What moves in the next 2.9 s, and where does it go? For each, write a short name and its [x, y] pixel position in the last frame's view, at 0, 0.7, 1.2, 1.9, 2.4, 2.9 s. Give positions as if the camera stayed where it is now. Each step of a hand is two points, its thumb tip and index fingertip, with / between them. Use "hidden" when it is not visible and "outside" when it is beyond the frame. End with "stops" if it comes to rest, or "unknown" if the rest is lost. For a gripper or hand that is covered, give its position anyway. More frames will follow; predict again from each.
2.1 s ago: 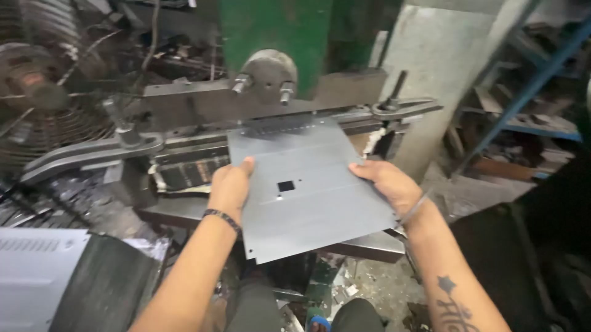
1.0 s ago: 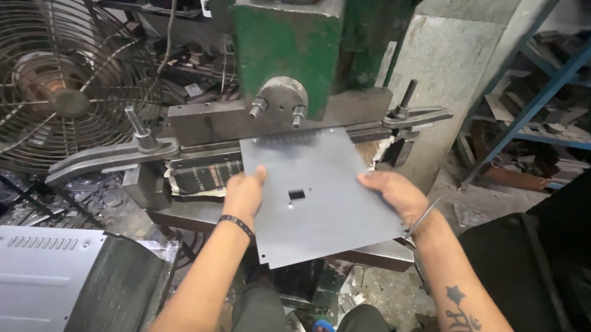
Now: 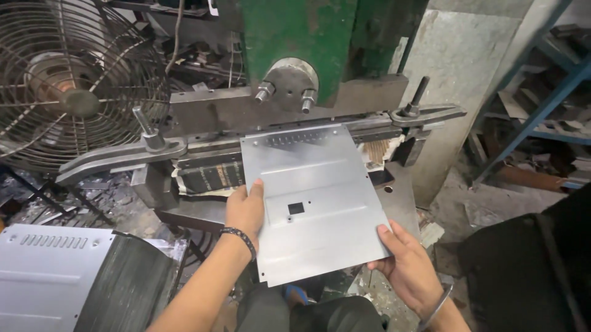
grey vented sheet metal panel: [310, 199] [273, 274] [315, 217] [324, 190] stops
left hand: [258, 181]/[269, 189] [321, 222]/[279, 218] [286, 201]/[249, 159] [274, 174]/[281, 176] stops
right hand: [384, 226]/[368, 224] [416, 258]/[350, 266] unknown

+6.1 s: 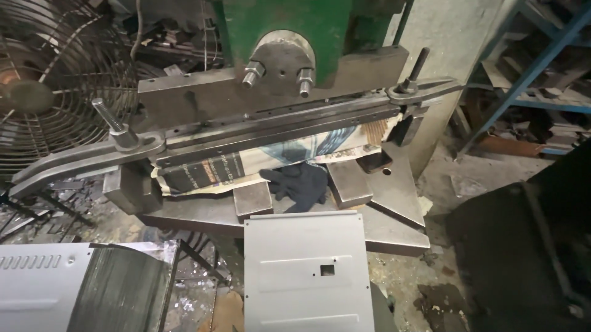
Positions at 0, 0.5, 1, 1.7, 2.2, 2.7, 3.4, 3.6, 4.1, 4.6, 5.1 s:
grey vented sheet metal panel: [18, 300] [18, 300] [91, 280] [323, 187] [329, 188] [328, 186] [327, 189] [321, 187] [289, 254] [279, 268] [327, 188]

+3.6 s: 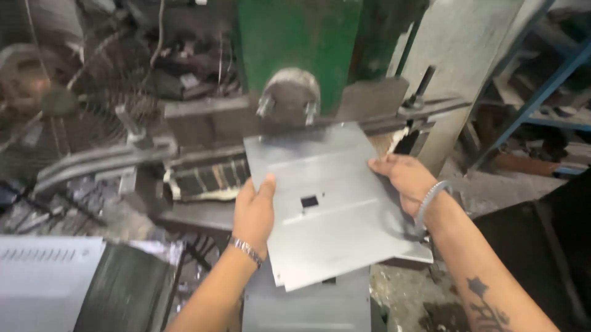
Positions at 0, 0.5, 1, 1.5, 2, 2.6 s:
grey vented sheet metal panel: [325, 196] [288, 257] [278, 269] [330, 198] stops
left hand: [271, 181]/[281, 182] [273, 176]/[259, 204] [315, 249]/[302, 202] [271, 185]/[277, 196] [271, 179]/[276, 188] [268, 177]/[275, 191]
right hand: [372, 169]/[374, 172] [439, 208]/[388, 226] [348, 299]/[328, 280] [400, 215]/[383, 204] [398, 205]/[384, 204] [396, 204]/[382, 204]

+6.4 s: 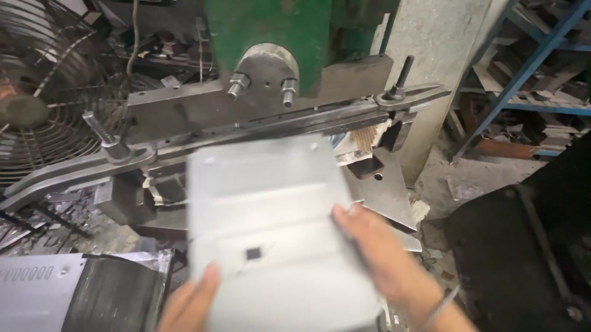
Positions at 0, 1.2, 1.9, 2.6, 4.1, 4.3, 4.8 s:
grey vented sheet metal panel: [277, 244] [313, 189] [313, 189] [312, 185] [206, 308] [233, 303] [312, 196]
right hand: [338, 208]/[322, 216] [349, 156]/[348, 167] [350, 157]/[348, 165] [350, 161]/[347, 169] outside/[303, 325] [307, 322]/[295, 311] [375, 191]/[363, 195]

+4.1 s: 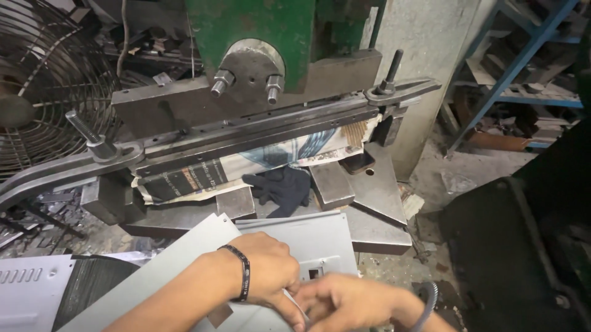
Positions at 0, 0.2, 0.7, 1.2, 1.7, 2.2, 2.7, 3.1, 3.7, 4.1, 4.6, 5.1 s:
grey vented sheet metal panel: [199, 304] [225, 299] [305, 193] [300, 188] [300, 187] [302, 192] [299, 301] [298, 295] [299, 285] [302, 287] [300, 296] [299, 286]
left hand: outside/[272, 299] [298, 302]/[285, 258] [239, 192]/[245, 196] [235, 186]/[247, 191] [235, 186]/[246, 188] [243, 199]/[247, 195] [195, 266]/[186, 254] [248, 274]/[241, 276] [248, 264]/[254, 259] [251, 266]/[258, 260] [247, 229]/[252, 245] [244, 293]/[238, 292]
right hand: outside/[296, 320] [299, 317]/[287, 306] [366, 187]/[355, 192] [361, 175]/[351, 181] [361, 173]/[351, 180] [359, 188]/[346, 187] [390, 246]/[386, 243] [345, 277]/[352, 272] [351, 270]/[348, 270] [355, 264]/[340, 261] [336, 242]/[340, 251] [357, 285]/[351, 282]

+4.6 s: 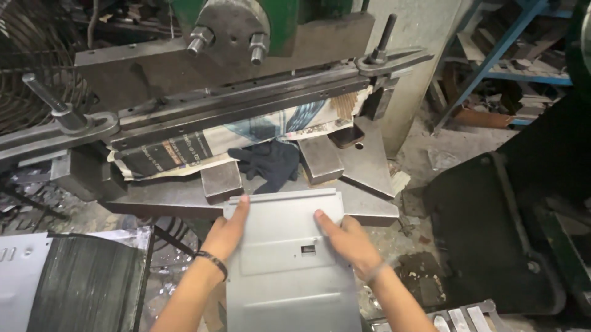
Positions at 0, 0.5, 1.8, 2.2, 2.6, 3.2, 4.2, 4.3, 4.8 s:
grey vented sheet metal panel: [6, 295] [6, 295] [6, 295] [47, 289] [66, 286] [266, 152] [274, 152] stops
left hand: [234, 201]/[240, 218] [233, 265]/[228, 264] unknown
right hand: [324, 212]/[328, 222] [344, 253]/[338, 251] [244, 264]/[233, 270] unknown

